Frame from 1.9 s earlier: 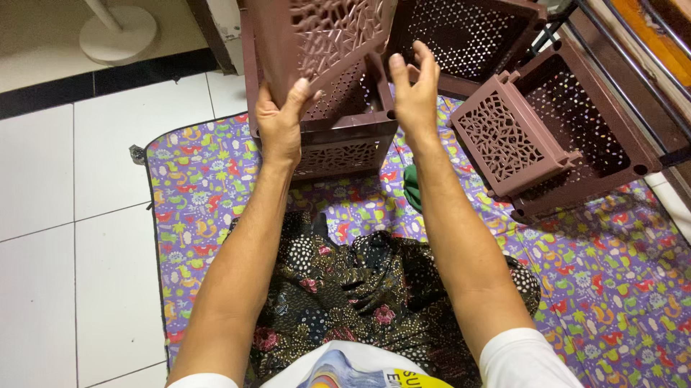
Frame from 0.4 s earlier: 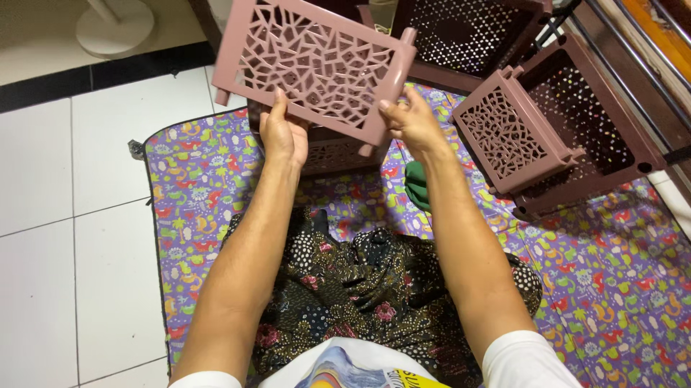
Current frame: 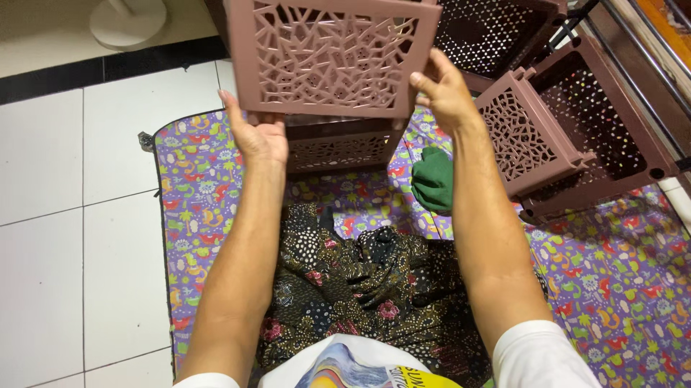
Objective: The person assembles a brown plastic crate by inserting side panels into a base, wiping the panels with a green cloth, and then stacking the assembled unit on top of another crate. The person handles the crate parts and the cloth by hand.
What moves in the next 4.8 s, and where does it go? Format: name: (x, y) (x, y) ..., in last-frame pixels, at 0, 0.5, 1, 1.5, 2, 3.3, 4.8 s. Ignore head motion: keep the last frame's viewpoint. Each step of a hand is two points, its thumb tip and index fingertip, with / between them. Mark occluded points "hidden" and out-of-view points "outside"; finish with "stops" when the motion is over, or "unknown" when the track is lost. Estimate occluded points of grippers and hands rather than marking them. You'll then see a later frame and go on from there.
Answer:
large pink lattice panel: (333, 54) (334, 54) (334, 66) (337, 71) (332, 68) (334, 71) (328, 72)
left hand: (220, 93)/(239, 84) (266, 102)/(251, 87) (266, 104)/(258, 92) (215, 68)/(259, 73) (219, 71)/(252, 69) (222, 71)/(256, 78) (283, 111)/(270, 95)
right hand: (411, 76)/(415, 49) (411, 67)/(419, 30) (415, 76)/(422, 39) (468, 39)/(420, 46) (448, 43)/(413, 52) (453, 50)/(429, 40) (385, 126)/(397, 102)

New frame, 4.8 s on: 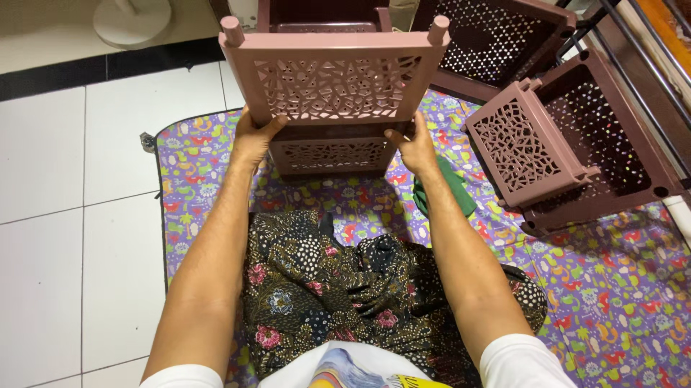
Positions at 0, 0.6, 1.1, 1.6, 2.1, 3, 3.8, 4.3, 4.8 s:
large pink lattice panel: (334, 83) (337, 74) (329, 77) (328, 78) (316, 73) stops
pair of pink lattice panels: (520, 145) (520, 145) (520, 145) (520, 145) (520, 145) (520, 145) (520, 145) (520, 145) (508, 132)
left hand: (286, 119)/(274, 101) (292, 120)/(275, 97) (288, 119)/(272, 95) (290, 117)/(255, 96) (321, 118)/(265, 109) (324, 108)/(267, 108) (484, 131)/(460, 99) (507, 102)/(488, 81) (535, 136)/(526, 119)
right hand: (388, 134)/(402, 110) (387, 130)/(399, 99) (380, 130)/(396, 99) (382, 122)/(393, 102) (390, 120)/(398, 99) (385, 131)/(400, 101) (494, 141)/(503, 130) (534, 118)/(541, 111) (545, 143)/(575, 128)

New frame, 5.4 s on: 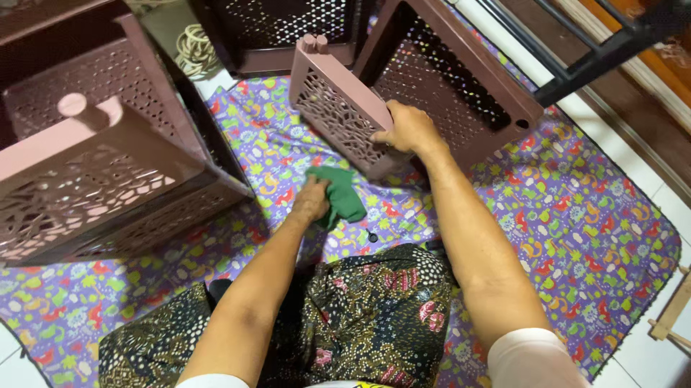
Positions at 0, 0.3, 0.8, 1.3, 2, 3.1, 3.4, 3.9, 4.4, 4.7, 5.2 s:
pair of pink lattice panels: (343, 111) (311, 142) (317, 171) (322, 172) (322, 172) (322, 172) (322, 172) (339, 181) (321, 177) (324, 185) (326, 183)
green cloth: (338, 194) (319, 245) (314, 249) stops
dark brown perforated tray: (281, 19) (281, 19) (281, 19) (281, 19) (290, 7) (245, 146) (256, 183) (244, 160) (262, 76) (256, 77) (254, 54)
left hand: (327, 200)/(331, 179) (326, 218)/(318, 215) (316, 166)/(305, 145) (296, 1)/outside outside/(252, 6) (269, 112)/(259, 96) (284, 164)/(271, 124) (276, 172)/(262, 129) (247, 108)/(223, 67) (232, 92)/(208, 55) (214, 78)/(190, 39)
right hand: (375, 141)/(389, 113) (341, 153)/(341, 134) (338, 156)/(336, 142) outside (350, 6)/outside (347, 151)/(335, 156) (344, 168)/(345, 163) (352, 188)/(370, 188) (341, 180)/(359, 151) (340, 186)/(358, 155) (351, 179)/(360, 163)

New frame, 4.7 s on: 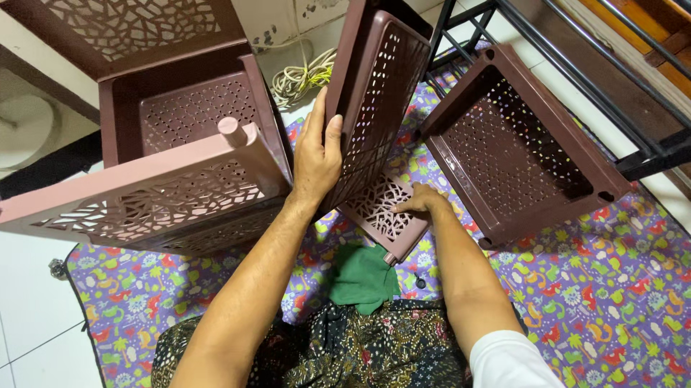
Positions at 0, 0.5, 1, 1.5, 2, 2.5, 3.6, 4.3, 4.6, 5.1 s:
pair of pink lattice panels: (383, 210) (391, 209) (464, 180) (453, 208) (449, 257) stops
green cloth: (363, 278) (363, 278) (363, 278) (363, 278) (360, 260) (421, 137) (407, 169) (372, 200) (388, 252) (359, 210)
dark brown perforated tray: (369, 108) (375, 87) (387, 99) (364, 144) (375, 159) (370, 177) (377, 157) (364, 143) (366, 151) (359, 142)
left hand: (338, 117)/(324, 85) (333, 105)/(318, 71) (337, 120)/(318, 86) (337, 161)/(326, 135) (345, 185)/(339, 159) (360, 220)/(350, 188) (359, 192)/(362, 160) (349, 151)/(350, 127) (338, 154)/(346, 130) (330, 159)/(336, 133)
right hand: (395, 213)/(414, 185) (409, 208)/(416, 194) (462, 188)/(470, 167) (431, 202)/(441, 190) (379, 249)/(385, 234) (385, 169)/(410, 120) (389, 182)/(398, 151) (355, 230)/(364, 207) (390, 246)/(383, 224) (342, 237)/(350, 217)

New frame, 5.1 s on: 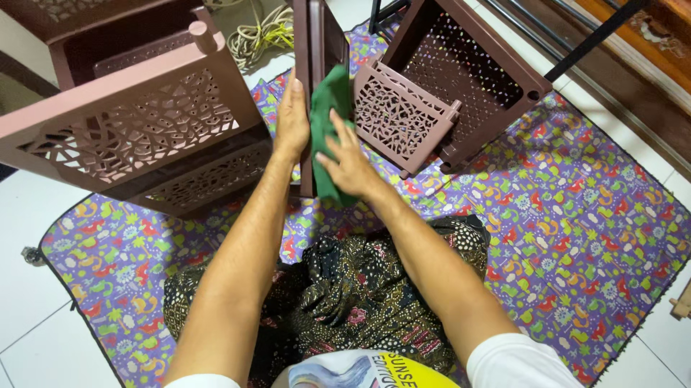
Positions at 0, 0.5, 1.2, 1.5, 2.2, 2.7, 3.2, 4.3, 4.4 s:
large pink lattice panel: (135, 124) (135, 124) (135, 124) (135, 124) (135, 124) (135, 124) (135, 124) (140, 89) (134, 102)
green cloth: (329, 129) (343, 190) (340, 131) (338, 96) (330, 103) (341, 161) (355, 153) (315, 116) (310, 118)
dark brown perforated tray: (321, 81) (315, 91) (349, 67) (345, 60) (342, 59) (327, 89) (325, 86) (316, 89) (313, 90)
left hand: (296, 79)/(298, 62) (292, 82)/(296, 70) (321, 114)/(341, 112) (352, 145)/(337, 116) (328, 127)/(337, 125) (331, 101)/(341, 110) (336, 109)/(334, 102) (244, 124)/(247, 125) (268, 118)/(265, 120)
right hand: (319, 156)/(323, 140) (346, 164)/(340, 148) (352, 146)/(343, 111) (345, 107)/(344, 78) (333, 120)/(342, 99) (329, 180)/(341, 139) (341, 153)/(363, 120) (341, 121)/(361, 91) (336, 122)/(357, 91)

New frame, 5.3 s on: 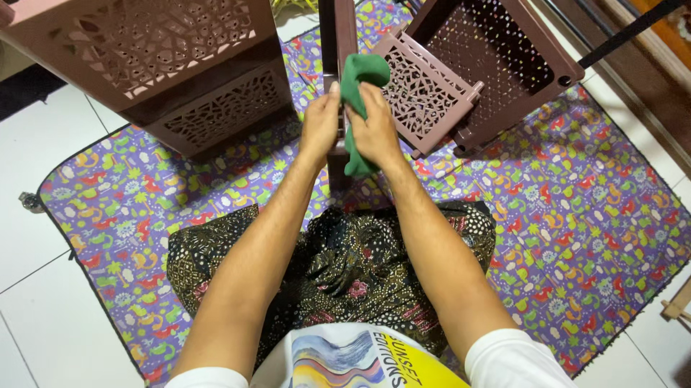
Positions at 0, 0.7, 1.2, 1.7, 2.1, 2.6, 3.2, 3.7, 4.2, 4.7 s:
green cloth: (362, 99) (350, 98) (364, 87) (354, 127) (358, 141) (344, 123) (346, 140) (354, 150) (349, 142) (348, 131)
dark brown perforated tray: (340, 75) (337, 61) (343, 66) (336, 69) (341, 63) (332, 55) stops
left hand: (335, 90)/(347, 108) (318, 77)/(344, 91) (330, 90)/(344, 89) (332, 98)/(337, 94) (340, 91)/(333, 81) (320, 91)/(326, 81) (330, 85)/(330, 75) (332, 86)/(329, 78) (335, 85)/(323, 76) (322, 91)/(331, 109)
right hand: (350, 107)/(358, 83) (349, 115)/(342, 84) (353, 108)/(357, 78) (355, 132)/(356, 111) (355, 132)/(348, 115) (339, 105)/(336, 83) (341, 131)/(344, 102) (354, 121)/(350, 113) (350, 120)/(348, 101) (349, 125)/(354, 107)

